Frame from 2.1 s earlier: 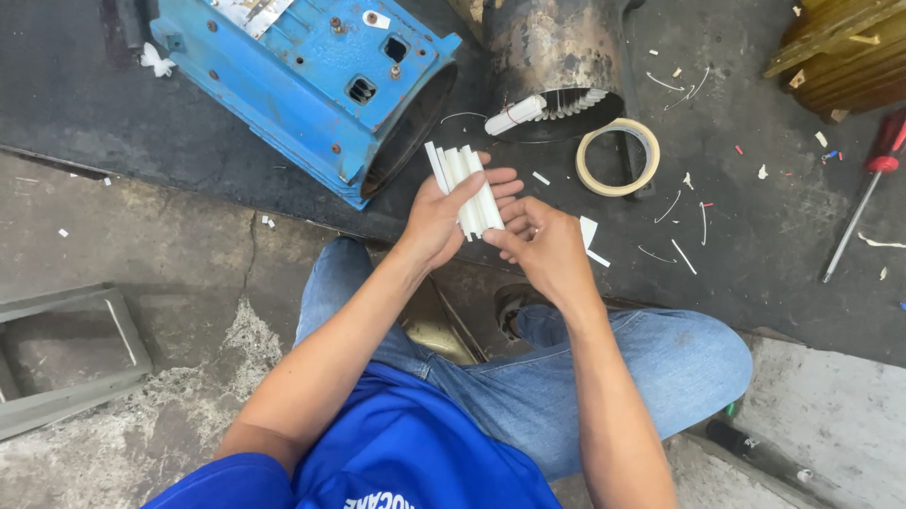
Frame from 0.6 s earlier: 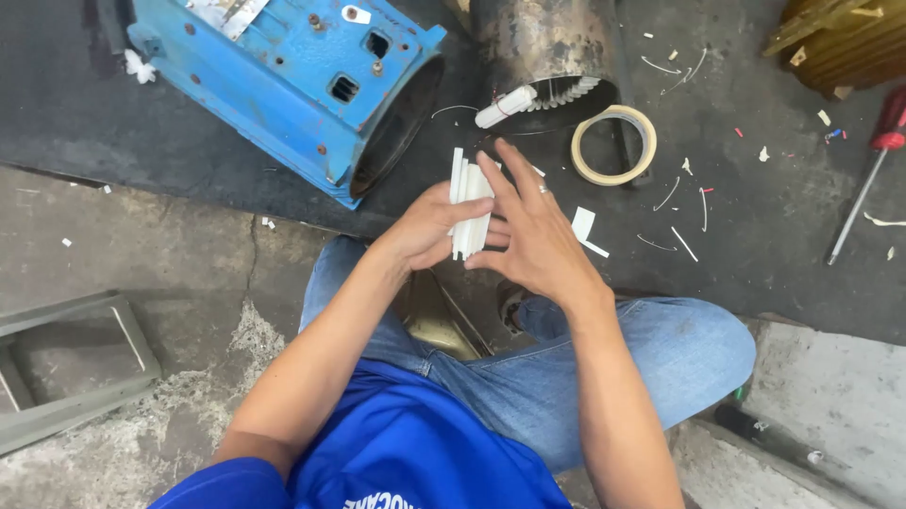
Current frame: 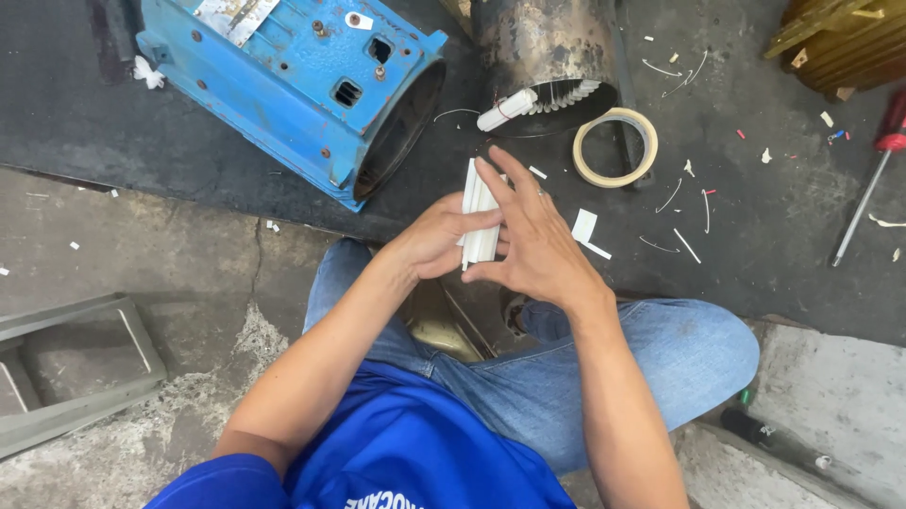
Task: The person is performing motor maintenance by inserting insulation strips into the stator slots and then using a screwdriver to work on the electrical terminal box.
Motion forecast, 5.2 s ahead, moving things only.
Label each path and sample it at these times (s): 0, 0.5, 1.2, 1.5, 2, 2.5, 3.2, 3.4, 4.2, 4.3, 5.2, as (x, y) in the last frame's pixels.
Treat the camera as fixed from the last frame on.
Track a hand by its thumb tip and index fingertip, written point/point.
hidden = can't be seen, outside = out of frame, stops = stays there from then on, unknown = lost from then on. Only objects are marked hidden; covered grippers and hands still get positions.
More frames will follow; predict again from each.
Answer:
bundle of white insulation strips: (481, 215) (487, 212) (482, 206) (501, 193) (474, 198) (458, 178) (451, 164) (480, 187) (478, 189) (476, 189) (467, 187)
left hand: (507, 212)/(516, 203) (499, 203)/(517, 202) (503, 200)/(506, 215) (508, 205)/(518, 203) (486, 182)/(503, 189) (459, 156)/(480, 143) (467, 162)/(470, 180) (491, 192)/(482, 182) (485, 197)/(481, 177) (485, 199)/(482, 180) (477, 197)/(476, 182)
right hand: (460, 282)/(478, 164) (469, 262)/(478, 166) (476, 219)/(506, 144) (484, 198)/(497, 167) (550, 168)/(564, 166) (503, 183)/(511, 185) (508, 188)/(512, 177) (471, 212)/(502, 153) (473, 194)/(480, 165) (473, 194)/(478, 165) (444, 217)/(480, 153)

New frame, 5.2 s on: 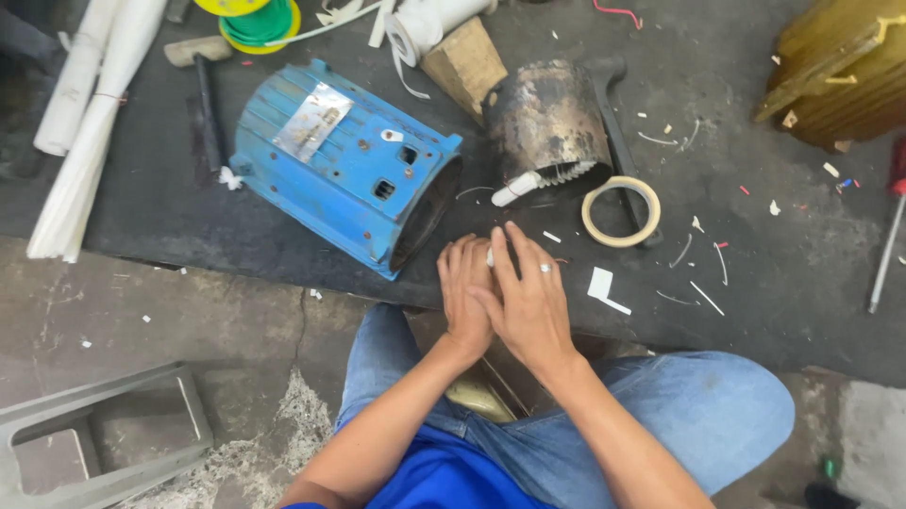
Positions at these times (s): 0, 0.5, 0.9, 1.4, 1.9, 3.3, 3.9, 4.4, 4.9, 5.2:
bundle of white insulation strips: (490, 257) (503, 260) (516, 266) (495, 272) (524, 261) (461, 258) (490, 260) (500, 255) (513, 257) (520, 258)
short piece of copper wire: (501, 239) (501, 239) (501, 239) (501, 239) (501, 239) (518, 246) (487, 260) (495, 256) (501, 264) (505, 261)
left hand: (500, 264)/(498, 251) (501, 265)/(498, 264) (515, 279)/(512, 274) (471, 235)/(481, 264) (511, 274)/(514, 258) (461, 276)/(459, 266) (489, 273)/(491, 268) (496, 261)/(502, 259) (508, 275)/(508, 270) (515, 279)/(512, 273)
right hand: (470, 285)/(498, 229) (493, 271)/(506, 243) (510, 271)/(529, 253) (498, 271)/(515, 253) (523, 264)/(536, 247) (548, 255)/(546, 245) (512, 276)/(512, 275) (518, 264)/(528, 284) (515, 267)/(524, 281) (516, 267)/(509, 249)

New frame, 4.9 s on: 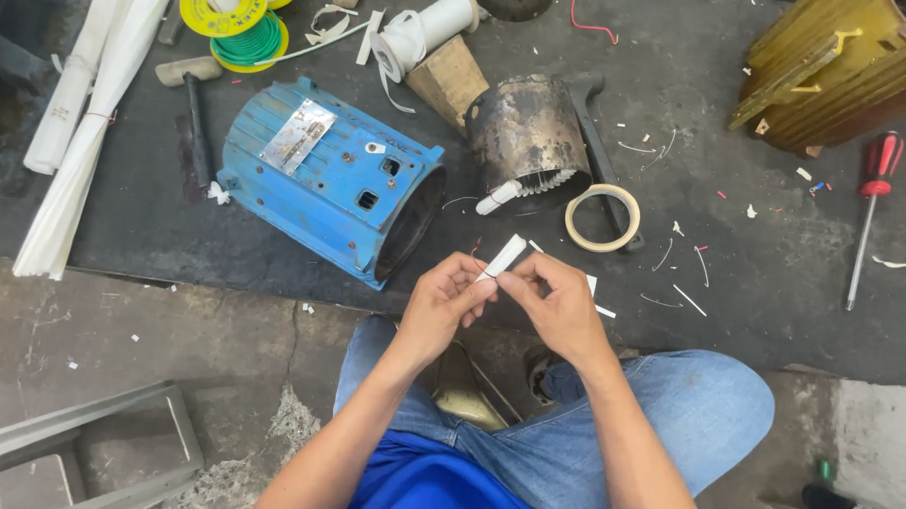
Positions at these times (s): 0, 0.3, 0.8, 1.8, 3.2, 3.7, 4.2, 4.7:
bundle of white insulation strips: (497, 264) (504, 265) (507, 263) (505, 278) (496, 253) (519, 301) (517, 381) (506, 257)
short piece of copper wire: (486, 271) (489, 269) (493, 280) (488, 294) (496, 280) (503, 315) (510, 387) (496, 277)
left hand: (493, 282)/(493, 278) (500, 286)/(497, 280) (485, 270)/(498, 277) (484, 278)/(490, 293) (477, 264)/(497, 263) (497, 300)/(503, 319) (511, 371)/(536, 397) (496, 265)/(511, 252)
right hand: (498, 274)/(508, 288) (499, 273)/(494, 257) (493, 274)/(493, 271) (490, 298)/(493, 280) (514, 280)/(508, 283) (527, 295)/(520, 302) (512, 354)/(508, 356) (528, 293)/(524, 283)

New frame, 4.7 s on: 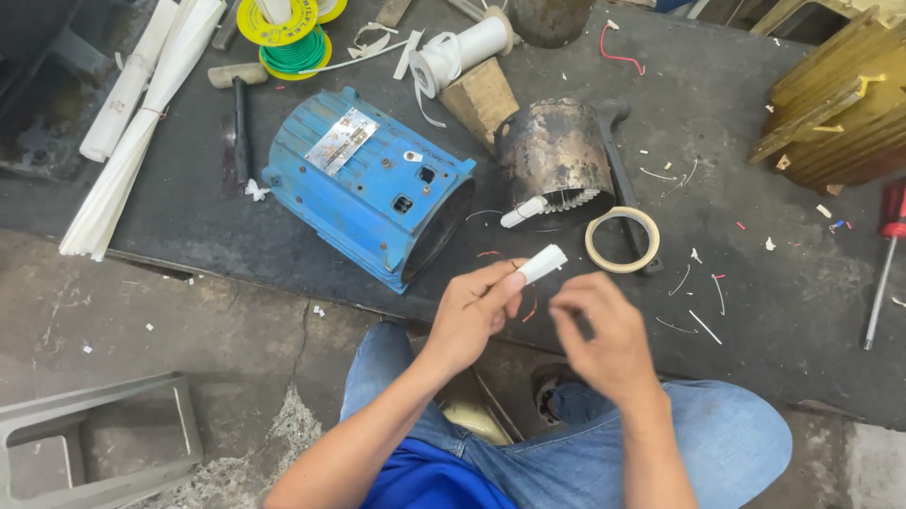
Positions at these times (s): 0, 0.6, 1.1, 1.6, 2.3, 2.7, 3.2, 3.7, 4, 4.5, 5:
bundle of white insulation strips: (532, 271) (543, 290) (515, 298) (503, 294) (518, 280) (510, 268) (512, 283) (513, 279) (493, 278) (504, 295) (521, 298)
short piece of copper wire: (521, 290) (527, 294) (515, 294) (503, 294) (517, 281) (503, 278) (508, 290) (509, 297) (504, 292) (504, 304) (503, 297)
left hand: (523, 278)/(537, 267) (530, 300)/(538, 291) (524, 316)/(522, 319) (503, 299)/(512, 287) (509, 285)/(525, 274) (496, 282)/(506, 264) (501, 297)/(509, 279) (509, 292)/(514, 279) (495, 273)/(494, 291) (505, 283)/(510, 298) (511, 302)/(519, 296)
right hand: (551, 307)/(549, 297) (535, 304)/(522, 303) (536, 306)/(511, 304) (520, 308)/(507, 302) (525, 290)/(524, 284) (517, 284)/(515, 278) (521, 296)/(520, 322) (518, 293)/(507, 319) (522, 301)/(519, 287) (507, 309)/(507, 306) (516, 303)/(521, 316)

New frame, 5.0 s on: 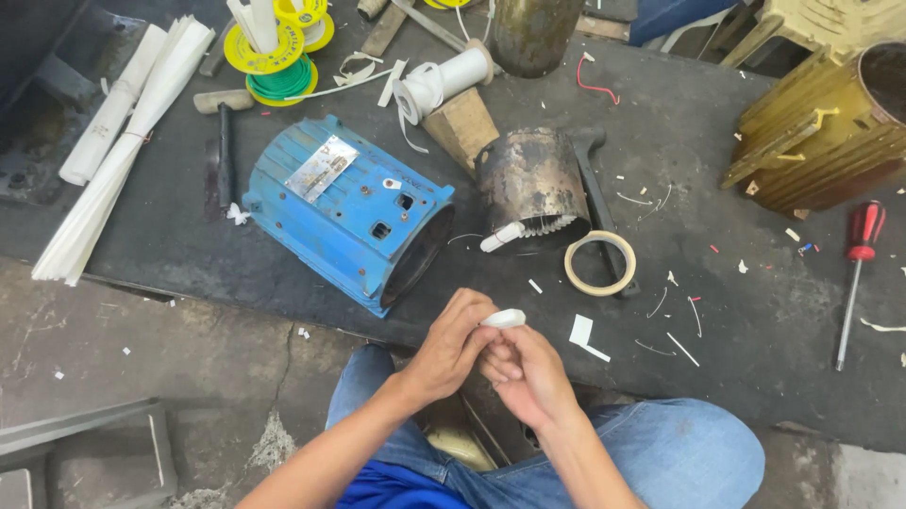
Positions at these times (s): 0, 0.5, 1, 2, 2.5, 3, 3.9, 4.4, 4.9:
bundle of white insulation strips: (501, 320) (475, 291) (480, 306) (498, 279) (504, 283) (513, 290) (497, 300) (491, 293) (475, 313)
short piece of copper wire: (482, 319) (480, 311) (477, 324) (504, 297) (504, 312) (514, 313) (493, 318) (493, 300) (478, 317)
left hand: (490, 324)/(499, 318) (471, 297)/(470, 317) (479, 302)/(474, 325) (496, 284)/(498, 298) (500, 290)/(500, 302) (508, 296)/(504, 306) (497, 296)/(491, 313) (486, 284)/(494, 296) (471, 295)/(476, 317)
right hand: (497, 325)/(502, 338) (486, 324)/(489, 318) (487, 324)/(487, 332) (504, 303)/(504, 298) (534, 301)/(526, 302) (516, 315)/(518, 316) (503, 318)/(499, 317) (518, 298)/(505, 302) (481, 320)/(486, 315)

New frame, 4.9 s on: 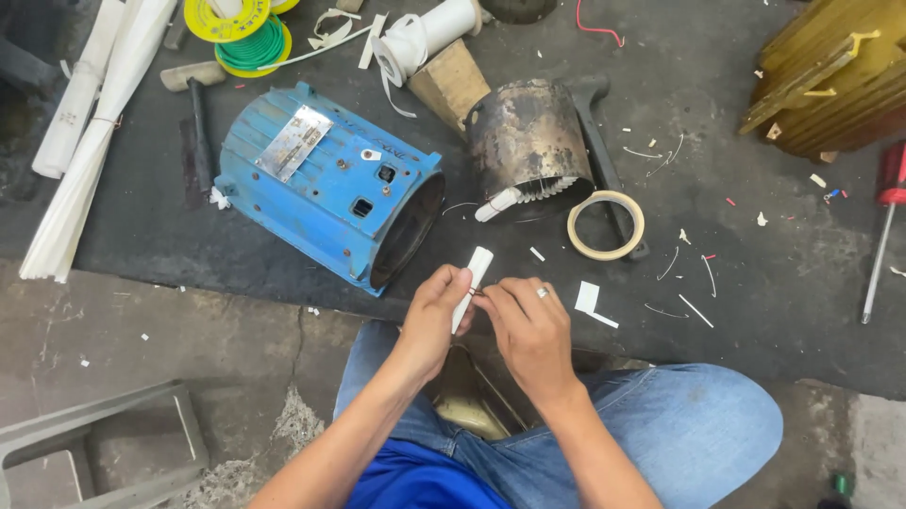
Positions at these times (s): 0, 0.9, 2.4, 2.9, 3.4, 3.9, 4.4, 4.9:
bundle of white insulation strips: (471, 287) (475, 257) (477, 263) (428, 251) (382, 241) (419, 231) (419, 269) (445, 301)
short piece of copper wire: (474, 291) (477, 276) hidden hidden hidden hidden (423, 283) (423, 297)
left hand: (466, 268)/(474, 290) (470, 255)/(476, 266) (456, 262)/(475, 269) (416, 294)/(424, 296) (427, 300)/(429, 299) (395, 303)/(403, 298) (433, 293)/(421, 251) (427, 309)/(424, 286)
right hand: (477, 295)/(482, 290) (484, 289)/(489, 271) (472, 280)/(470, 273) (409, 230)/(418, 220) (478, 282)/(476, 275) (420, 258)/(427, 235) (434, 289)/(430, 265) (433, 319)/(437, 298)

